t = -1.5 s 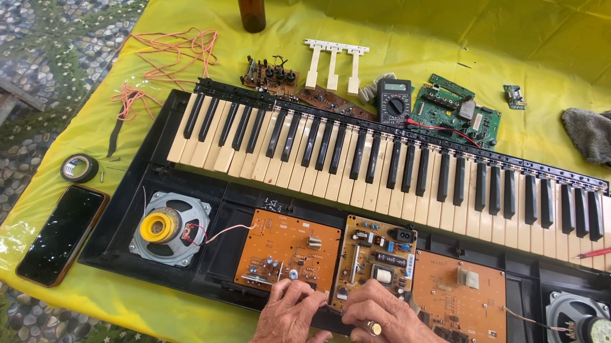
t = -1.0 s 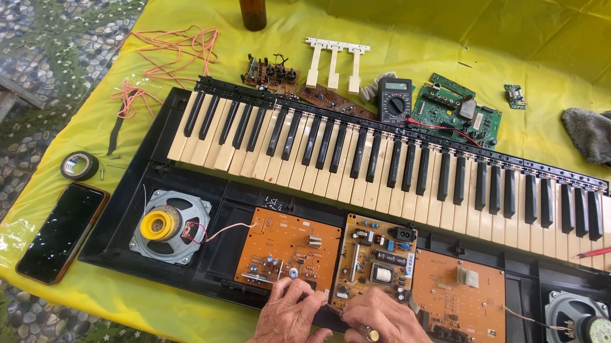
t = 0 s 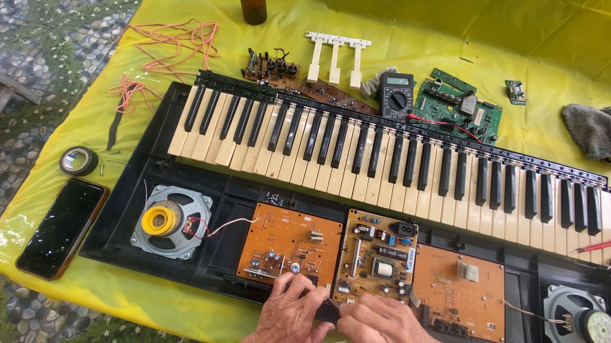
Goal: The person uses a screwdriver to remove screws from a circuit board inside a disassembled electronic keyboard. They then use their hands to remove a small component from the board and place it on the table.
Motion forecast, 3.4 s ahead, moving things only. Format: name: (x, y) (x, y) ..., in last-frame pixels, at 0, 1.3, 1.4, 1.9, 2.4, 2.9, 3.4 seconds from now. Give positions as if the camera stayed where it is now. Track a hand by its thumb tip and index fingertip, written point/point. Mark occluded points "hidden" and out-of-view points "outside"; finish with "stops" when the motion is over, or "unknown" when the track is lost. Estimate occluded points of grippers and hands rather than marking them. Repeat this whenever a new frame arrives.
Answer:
left hand: (333, 317)/(325, 291) (326, 317)/(325, 294) (332, 319)/(327, 292) (333, 322)/(327, 293) (329, 315)/(324, 296) (322, 319)/(321, 288) (285, 283)/(290, 268)
right hand: (345, 334)/(341, 323) (333, 317)/(334, 311) (333, 333)/(326, 315) (336, 311)/(337, 311) (318, 313)/(319, 294) (330, 325)/(339, 316) (328, 300)/(331, 292)

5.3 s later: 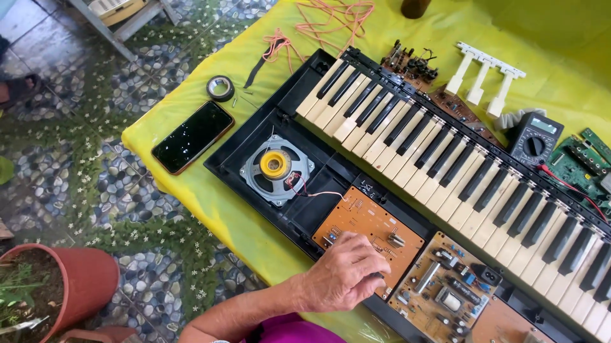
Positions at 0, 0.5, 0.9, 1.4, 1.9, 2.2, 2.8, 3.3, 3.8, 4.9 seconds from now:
clear-handled screwdriver with brass cap: hidden hidden hidden outside (534, 340) (491, 303) (457, 247) (435, 224) (431, 223) (425, 221)
left hand: (383, 276)/(386, 271) (395, 286)/(394, 280) (409, 284)/(415, 275) outside/(505, 327) (472, 309)/(474, 298) (417, 266)/(437, 252) (357, 194)/(360, 188) (365, 193)/(360, 185) (362, 191)/(360, 185) (367, 188)/(367, 188)

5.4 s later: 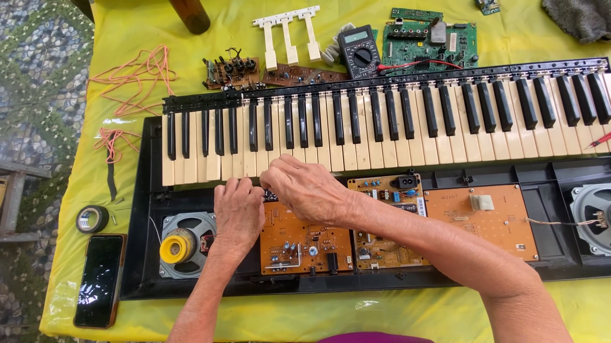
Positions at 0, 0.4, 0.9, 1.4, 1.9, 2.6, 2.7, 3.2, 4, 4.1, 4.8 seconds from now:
clear-handled screwdriver with brass cap: (316, 178) (322, 171) (316, 175) (318, 179) (321, 184) (351, 205) (352, 208) (346, 209) (296, 213) (269, 198) (239, 254)
left hand: (259, 200)/(256, 200) (253, 203)/(259, 197) (255, 199)/(256, 201) (256, 201)/(255, 203) (260, 194)/(258, 186) (271, 234)/(280, 235) (275, 242)/(284, 244) (271, 250)/(279, 252) (297, 213)/(299, 192) (258, 204)/(265, 187) (237, 245)/(254, 223)
right hand: (286, 180)/(276, 187) (277, 187)/(285, 191) (277, 183)/(280, 197) (276, 183)/(281, 195) (265, 188)/(272, 196) (273, 238)/(271, 228) (277, 242)/(279, 239) (271, 255)/(263, 238) (300, 247)/(306, 243) (291, 279)/(300, 271) (306, 273)/(313, 270)

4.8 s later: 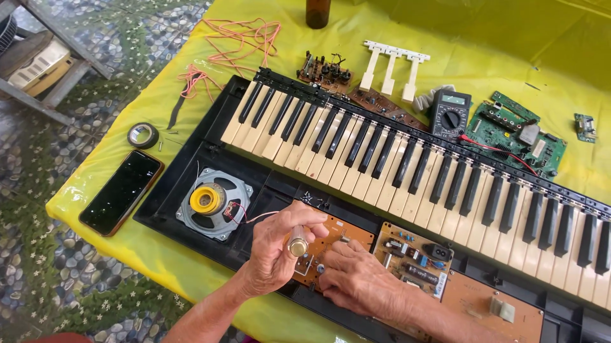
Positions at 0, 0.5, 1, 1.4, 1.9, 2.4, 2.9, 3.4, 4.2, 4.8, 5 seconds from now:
clear-handled screwdriver with brass cap: (298, 241) (282, 240) (284, 245) (274, 230) (291, 232) (303, 255) (284, 234) (259, 239) stops
left hand: (302, 232)/(323, 220) (290, 238)/(308, 224) (293, 242)/(308, 227) (293, 239)/(303, 229) (306, 244)/(314, 238) (340, 264)/(345, 268) (327, 244)/(330, 248) (299, 240)/(307, 241) (295, 233)/(301, 237) stops
right hand: (321, 287)/(329, 288) (314, 275)/(328, 282) (312, 286)/(329, 287) (316, 282)/(329, 287) (318, 286)/(325, 286) (350, 270)/(351, 268) (347, 266)/(339, 239) (324, 272)/(326, 276) (314, 283)/(330, 287) (314, 283)/(322, 288) (314, 281)/(320, 288)

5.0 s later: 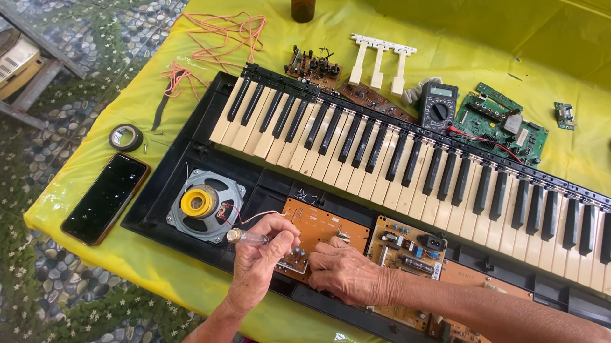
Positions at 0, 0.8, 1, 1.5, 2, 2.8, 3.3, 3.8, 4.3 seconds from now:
clear-handled screwdriver with brass cap: (252, 238) (290, 251) (319, 268) (376, 307) (371, 307) (374, 309) (365, 313) (362, 316) (361, 321)
left hand: (289, 234)/(295, 237) (314, 247)/(318, 252) (325, 252)/(329, 256) (325, 289)/(332, 278) (323, 317)/(313, 290) (326, 320)/(310, 290) (326, 315)/(309, 289) (326, 318)/(321, 286) (324, 315)/(318, 288)
right hand: (311, 279)/(317, 285) (317, 275)/(317, 279) (331, 287)/(339, 259) (356, 312)/(354, 295) (357, 314)/(351, 298) (359, 314)/(354, 297) (353, 319)/(346, 302) (349, 320)/(344, 305) (348, 325)/(344, 309)

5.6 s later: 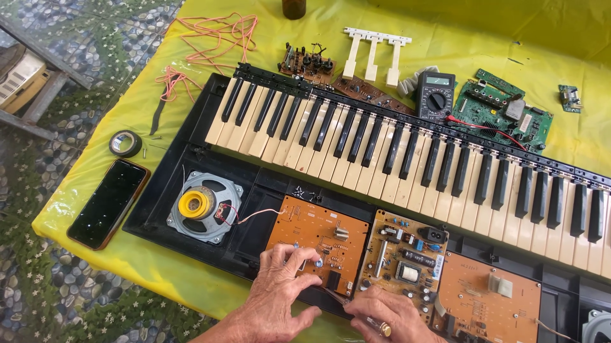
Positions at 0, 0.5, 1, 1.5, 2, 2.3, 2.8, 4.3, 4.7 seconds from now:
clear-handled screwdriver with brass cap: (367, 318) (368, 320) (368, 319) (367, 320) (363, 322) (363, 322) (357, 306) hidden hidden
right hand: (352, 320)/(347, 306) (353, 322)/(349, 310) (355, 321)/(348, 309) (353, 321)/(348, 308) (347, 322)/(347, 307) (347, 321)/(348, 307) (340, 310)/(349, 293) (322, 298)/(329, 293) (325, 298)/(326, 296)

